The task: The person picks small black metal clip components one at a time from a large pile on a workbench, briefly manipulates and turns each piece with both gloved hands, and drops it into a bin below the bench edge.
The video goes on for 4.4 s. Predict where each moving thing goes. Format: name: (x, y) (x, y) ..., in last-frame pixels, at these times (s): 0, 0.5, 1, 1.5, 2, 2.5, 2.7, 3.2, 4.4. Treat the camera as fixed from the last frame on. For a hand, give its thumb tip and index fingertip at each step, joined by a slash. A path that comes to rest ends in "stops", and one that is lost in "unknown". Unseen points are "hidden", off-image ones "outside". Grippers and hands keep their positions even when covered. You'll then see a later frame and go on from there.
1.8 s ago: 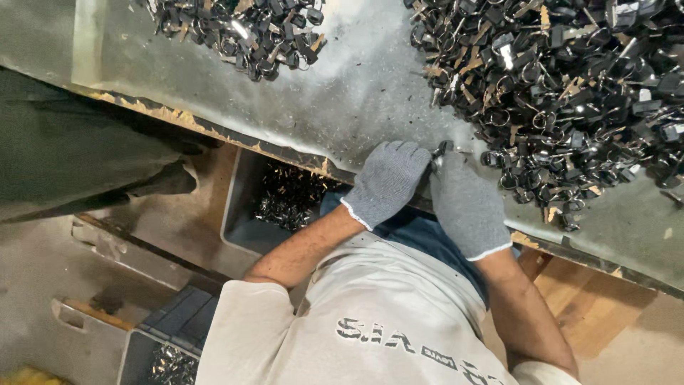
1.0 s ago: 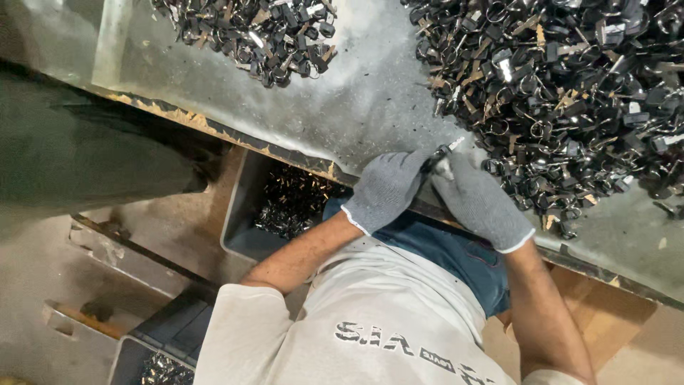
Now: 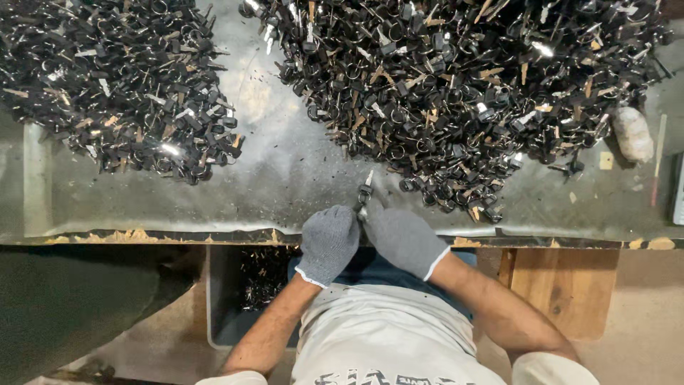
small tool with tape-wrapped handle: hidden hidden (383, 210) (386, 209) (384, 209) (381, 210) (383, 211) hidden (409, 187)
black-headed key with ring: hidden hidden (335, 185) (349, 195) (369, 195) (354, 193) (254, 138) hidden hidden
left hand: (355, 222)/(349, 223) (359, 219)/(351, 222) (331, 200)/(320, 201) (344, 213)/(337, 197) (361, 203)/(365, 188) (341, 200)/(343, 180) (247, 136)/(241, 134) (388, 228)/(403, 196) (413, 204)/(427, 176)
right hand: (373, 224)/(376, 211) (386, 217)/(387, 199) (378, 218)/(385, 191) (381, 212)/(386, 184) (382, 218)/(389, 189) (378, 218)/(384, 185) (379, 219)/(384, 183) (392, 236)/(388, 212) (418, 241)/(432, 198)

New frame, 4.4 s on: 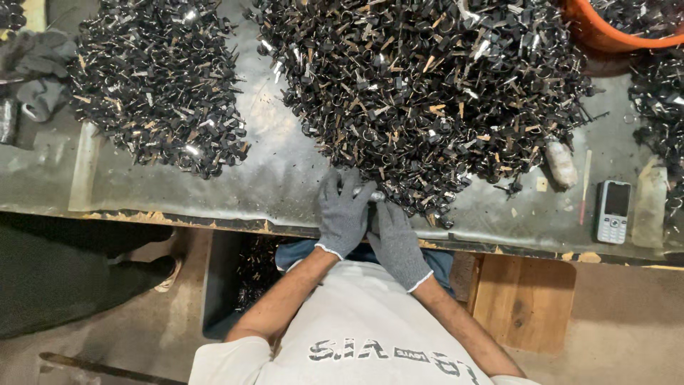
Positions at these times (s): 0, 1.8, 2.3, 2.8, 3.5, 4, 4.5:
small tool with tape-wrapped handle: (371, 196) hidden hidden (365, 186) (365, 186) (358, 185) (390, 207)
handful of black-headed keys: hidden hidden hidden outside (182, 114) hidden hidden

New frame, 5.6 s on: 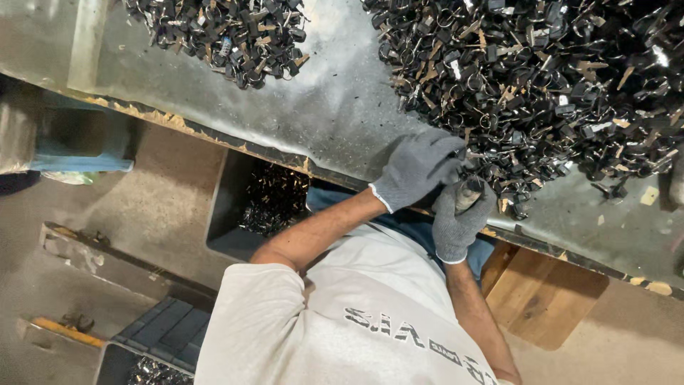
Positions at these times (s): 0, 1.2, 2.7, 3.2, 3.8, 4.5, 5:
small tool with tape-wrapped handle: (468, 195) (421, 141) stops
left hand: (451, 169)/(458, 146) (356, 149)/(353, 133) (400, 249)/(412, 237) (380, 253)/(385, 247) (393, 215)/(396, 202) unknown
right hand: (448, 190)/(473, 179) (431, 173)/(440, 155) (413, 244)/(409, 241) (346, 172)/(363, 139) (412, 206)/(416, 193) (439, 181)/(440, 177) (444, 171)/(446, 167)

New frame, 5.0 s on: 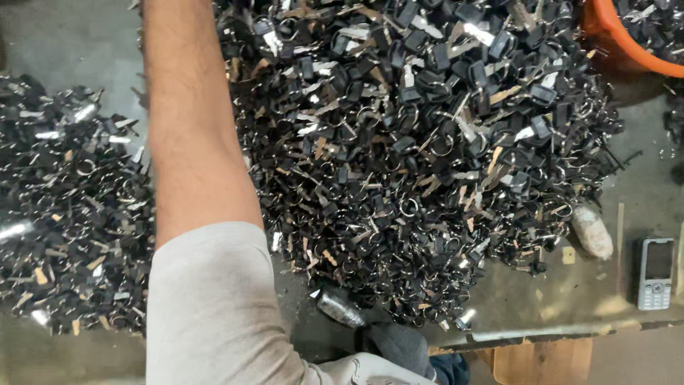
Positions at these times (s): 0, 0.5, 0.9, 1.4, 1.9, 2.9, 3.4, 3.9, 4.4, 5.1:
small tool with tape-wrapped handle: (340, 309) (340, 309) (345, 314) (344, 308) (397, 340) (394, 360) (366, 328) (343, 320) hidden hidden
black-headed key with ring: hidden hidden hidden hidden hidden outside (343, 369) (331, 339) (333, 331) (339, 338)
right hand: (369, 331)/(369, 327) (368, 321)/(368, 316) (366, 353)/(368, 347) (344, 378)/(345, 358) (373, 383)/(384, 369) outside (358, 376)/(361, 356) (335, 366)/(344, 348) (339, 354)/(344, 343) (343, 353)/(352, 344)

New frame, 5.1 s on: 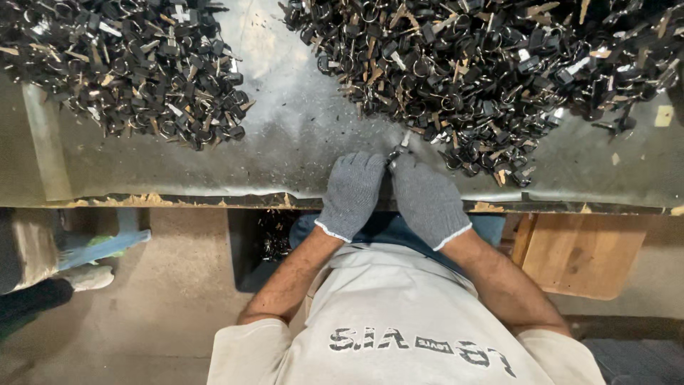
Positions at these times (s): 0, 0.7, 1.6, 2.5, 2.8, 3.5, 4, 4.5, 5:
small tool with tape-wrapped handle: hidden hidden (406, 194) (399, 174) hidden hidden hidden hidden hidden
black-headed key with ring: hidden hidden (386, 165) (390, 165) (394, 161) (393, 152) (392, 152) (403, 157) (402, 153)
left hand: (380, 173)/(380, 160) (375, 180)/(375, 170) (379, 189)/(361, 159) (382, 176)/(381, 166) (382, 178)/(383, 167) (381, 174)/(382, 160) (385, 170)/(381, 157) (385, 175)/(387, 163) (382, 180)/(389, 162)
right hand: (400, 169)/(408, 164) (400, 188)/(410, 162) (408, 207)/(417, 168) (397, 184)/(400, 136) (403, 176)/(412, 164) (401, 173)/(408, 163) (406, 177)/(412, 153) (406, 175)/(415, 168) (403, 180)/(409, 166)

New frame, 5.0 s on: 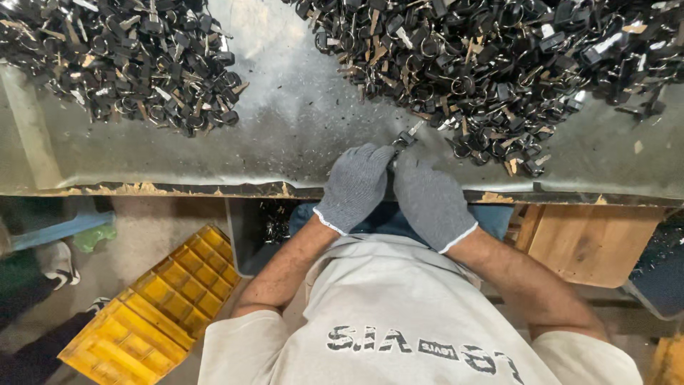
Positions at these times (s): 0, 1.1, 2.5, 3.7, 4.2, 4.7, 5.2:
black-headed key with ring: (404, 140) (399, 155) hidden hidden hidden hidden hidden
black-headed key with ring: hidden hidden (393, 137) (390, 150) (393, 145) (391, 149) (397, 158)
left hand: (382, 168)/(390, 150) (390, 178)/(383, 175) (391, 137)/(401, 122) (378, 166)/(379, 155) (378, 170)/(383, 155) (375, 173)/(382, 145) (377, 173)/(375, 163)
right hand: (404, 169)/(412, 154) (408, 177)/(419, 172) (404, 187)/(413, 154) (400, 169)/(407, 148) (401, 165)/(403, 130) (404, 175)/(407, 167) (407, 175)/(415, 153)

